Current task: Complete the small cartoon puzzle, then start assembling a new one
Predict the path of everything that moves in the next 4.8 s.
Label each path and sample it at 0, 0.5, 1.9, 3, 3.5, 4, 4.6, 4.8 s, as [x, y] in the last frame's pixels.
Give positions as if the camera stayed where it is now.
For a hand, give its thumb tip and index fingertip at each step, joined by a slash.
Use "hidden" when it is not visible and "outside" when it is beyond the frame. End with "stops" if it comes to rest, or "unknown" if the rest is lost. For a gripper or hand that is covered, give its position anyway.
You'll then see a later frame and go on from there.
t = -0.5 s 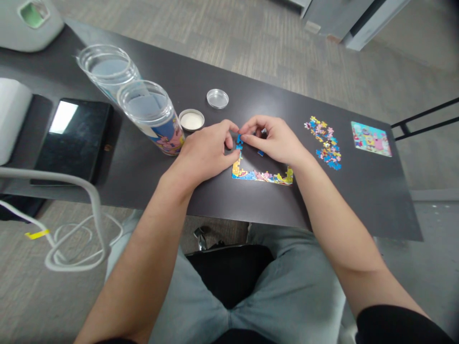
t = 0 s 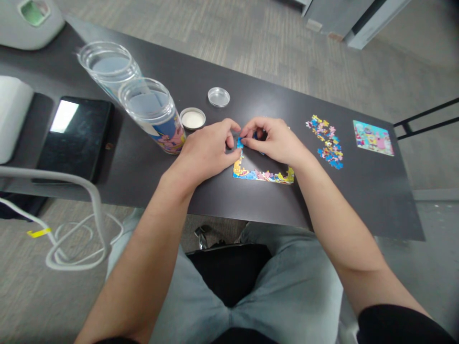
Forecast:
blue puzzle piece: [266, 118] [266, 118] [248, 140] [244, 141] [246, 132] stops
blue puzzle piece: [262, 150] [262, 150] hidden hidden hidden hidden [266, 119] [265, 119]
left hand: [233, 153]/[239, 137] [233, 149]/[238, 139] [233, 148]/[237, 139] [235, 149]/[238, 144] [234, 149]/[238, 143] [234, 149]/[239, 142] [241, 146]/[246, 137] [251, 152]/[253, 140]
right hand: [239, 144]/[242, 139] [264, 126]/[270, 125] [247, 147]/[252, 141] [244, 147]/[246, 141] [245, 132]/[250, 129] [258, 132]/[264, 125] [266, 129]/[270, 121] [270, 121]/[269, 113]

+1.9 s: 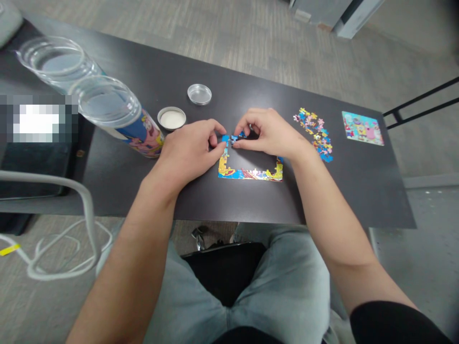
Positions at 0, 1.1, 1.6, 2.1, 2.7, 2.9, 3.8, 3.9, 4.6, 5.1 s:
blue puzzle piece: [234, 139] [229, 139] [230, 130] [227, 126] stops
blue puzzle piece: [250, 123] [250, 123] [250, 123] [250, 123] [250, 123] [250, 123] [250, 123] [250, 123] [248, 120] [236, 127]
blue puzzle piece: [243, 134] [243, 134] [243, 134] [243, 134] [243, 134] [242, 133] [235, 126] stops
left hand: [219, 148]/[223, 138] [221, 148]/[224, 143] [220, 148]/[224, 142] [219, 148]/[224, 141] [226, 145]/[232, 135] [238, 151]/[240, 138] [231, 148]/[228, 129] [230, 148]/[228, 127] [229, 149]/[229, 130] [231, 141]/[232, 135]
right hand: [234, 146]/[238, 139] [230, 146]/[232, 140] [230, 131]/[236, 126] [245, 129]/[250, 121] [253, 125]/[256, 117] [257, 117]/[255, 109] [261, 120]/[261, 117] [261, 121]/[262, 117] [246, 124]/[244, 122] [232, 136]/[235, 119]

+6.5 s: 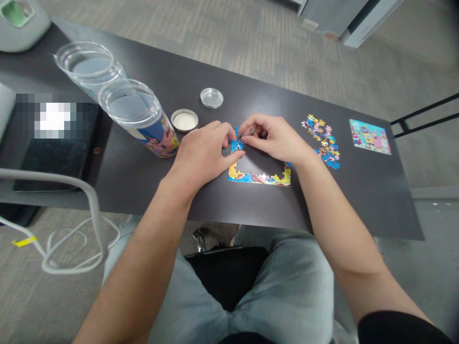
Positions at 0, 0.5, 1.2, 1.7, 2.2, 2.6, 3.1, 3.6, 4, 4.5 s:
blue puzzle piece: [239, 145] [247, 145] [256, 146] stops
blue puzzle piece: hidden hidden [285, 137] [273, 130] [246, 141] [276, 116] [285, 115] hidden hidden hidden
left hand: [238, 153]/[233, 145] [238, 153]/[233, 145] [233, 147]/[231, 142] [231, 147]/[232, 143] stops
right hand: [240, 143]/[240, 137] [245, 154]/[250, 143] [277, 147]/[289, 136] [267, 135]/[276, 126] [238, 144]/[245, 137] [269, 118]/[275, 113] [279, 117]/[288, 111] [267, 126]/[270, 119] [247, 136]/[244, 131] [241, 135]/[235, 131]

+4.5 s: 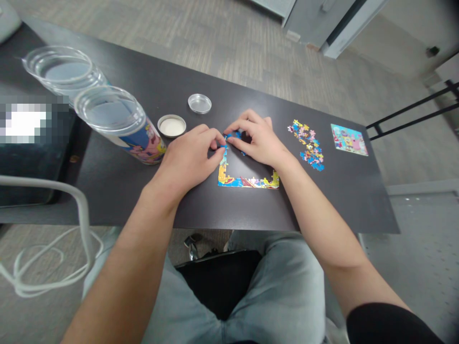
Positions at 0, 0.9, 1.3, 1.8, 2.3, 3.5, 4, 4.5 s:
blue puzzle piece: [228, 137] [232, 144] [231, 147] [238, 148] [238, 148] [238, 148] [240, 146] [241, 145]
blue puzzle piece: [236, 136] [243, 138] [243, 138] [245, 134] [246, 135] [231, 148] [230, 150] [238, 145]
right hand: [230, 140]/[225, 137] [232, 152]/[234, 143] [228, 156]/[234, 146] [245, 141]/[245, 132] [238, 142]/[244, 134] [228, 147]/[235, 142] [225, 161]/[233, 147] [239, 153]/[242, 143]

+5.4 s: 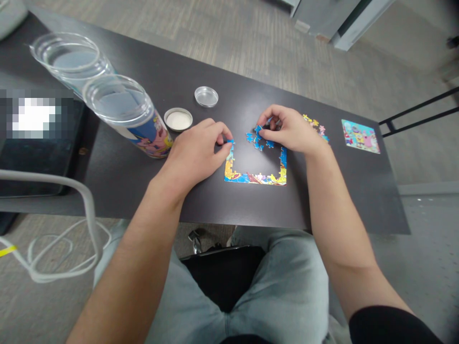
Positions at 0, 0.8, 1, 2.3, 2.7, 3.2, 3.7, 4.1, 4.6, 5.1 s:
blue puzzle piece: [250, 138] [250, 138] [250, 138] [239, 143] [238, 143] stops
blue puzzle piece: [257, 133] [249, 138] [249, 138] [249, 138] [249, 138] [249, 138] [249, 138] [249, 138] [247, 136] [247, 132]
right hand: [251, 137]/[259, 128] [259, 118]/[269, 115] [256, 132]/[265, 124] [236, 153]/[243, 143] [237, 150]/[240, 143] [235, 149]/[239, 143] [243, 132]/[250, 131] [253, 129]/[261, 127] [247, 143]/[253, 137] [253, 138]/[264, 133]

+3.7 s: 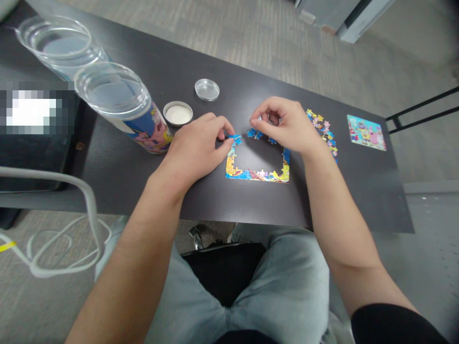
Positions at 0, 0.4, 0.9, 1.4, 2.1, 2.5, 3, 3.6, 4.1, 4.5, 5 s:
blue puzzle piece: [257, 136] [257, 136] [258, 132] [259, 129] [260, 127] [261, 120] [244, 137] [243, 142] [258, 146] stops
blue puzzle piece: [271, 113] [271, 113] [271, 113] [271, 113] [271, 113] [271, 113] [271, 113] [271, 113] [271, 113] [274, 114] [263, 120]
right hand: [245, 127]/[252, 127] [255, 125]/[264, 122] [249, 139]/[255, 132] [255, 133]/[267, 129] [252, 137]/[265, 128] [263, 122]/[262, 117] [242, 141]/[251, 134] [239, 146]/[246, 138] [268, 111]/[278, 111] [275, 118]/[280, 112] [260, 124]/[269, 117]

